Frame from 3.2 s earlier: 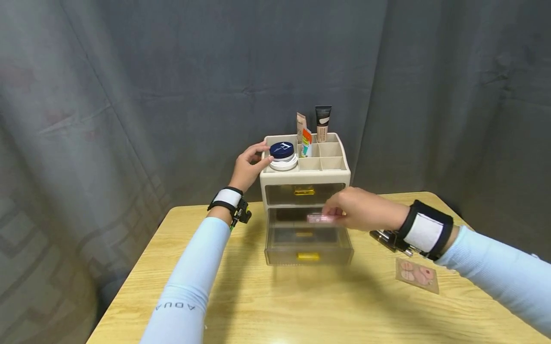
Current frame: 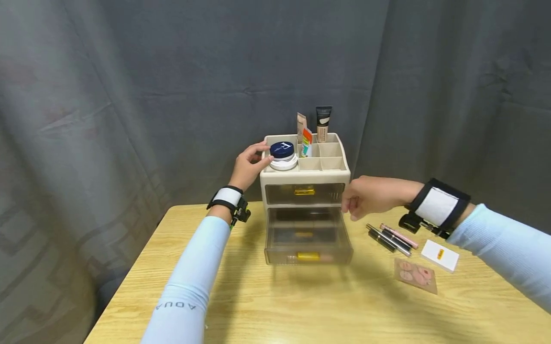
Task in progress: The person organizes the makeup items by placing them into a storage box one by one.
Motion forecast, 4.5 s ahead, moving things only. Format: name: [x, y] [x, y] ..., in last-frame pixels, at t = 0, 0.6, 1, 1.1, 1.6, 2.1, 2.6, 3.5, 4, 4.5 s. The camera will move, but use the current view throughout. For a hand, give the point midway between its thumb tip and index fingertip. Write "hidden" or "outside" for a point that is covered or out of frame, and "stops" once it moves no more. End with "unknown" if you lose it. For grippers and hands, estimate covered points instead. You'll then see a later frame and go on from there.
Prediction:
pink lip gloss tube: [399, 236] [399, 236] [399, 236] [399, 236] [399, 235] [398, 234] [400, 228] [389, 218] [352, 218] hidden
right hand: [354, 220] [395, 226] [404, 229] [405, 230] [407, 235] [407, 236] [407, 230] [390, 221] [357, 223] unknown

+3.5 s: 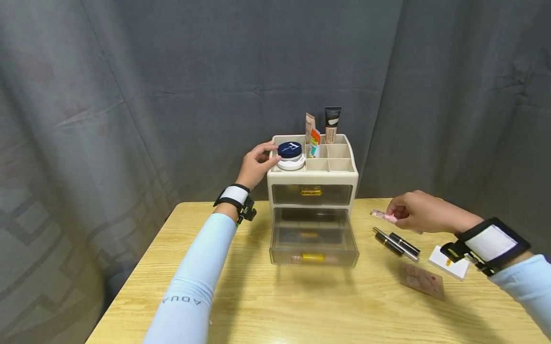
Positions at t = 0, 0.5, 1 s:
pink lip gloss tube: [396, 222] [358, 220] hidden
right hand: [398, 224] [363, 225] unknown

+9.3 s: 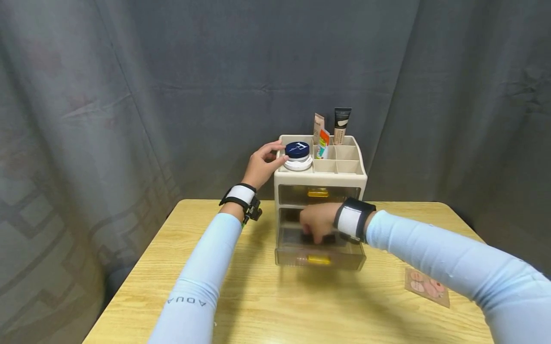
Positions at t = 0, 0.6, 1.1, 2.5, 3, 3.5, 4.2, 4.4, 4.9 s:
right hand: [321, 241] [318, 246] [317, 248] [389, 224] unknown

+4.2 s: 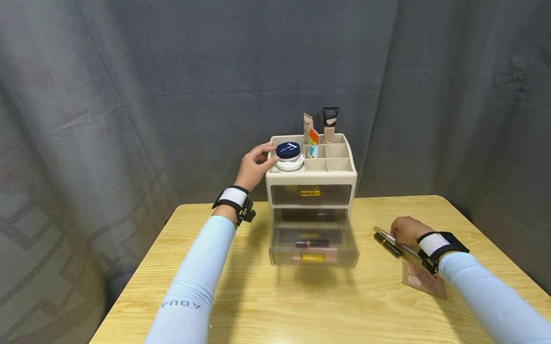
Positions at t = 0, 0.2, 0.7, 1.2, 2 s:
slim silver makeup pencil: [397, 243] [397, 242] [403, 236] [407, 219] [343, 214]
right hand: [404, 242] [404, 242] [407, 238] [409, 219] [350, 214]

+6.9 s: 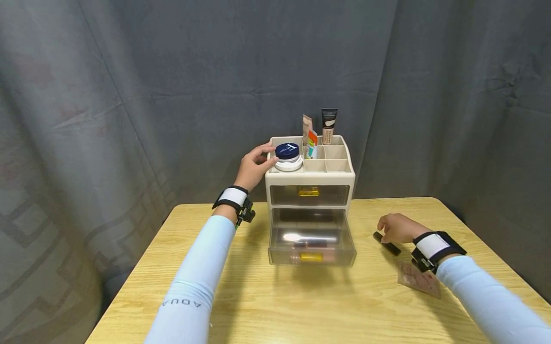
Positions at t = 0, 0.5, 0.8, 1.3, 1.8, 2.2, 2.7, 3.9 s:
black lipstick with gold band: [387, 244] [386, 244] [385, 243] [383, 246] [382, 235] [378, 226] [337, 217] [309, 228]
right hand: [388, 239] [389, 241] [388, 244] [386, 245] [384, 234] [377, 227] [340, 223] [312, 231]

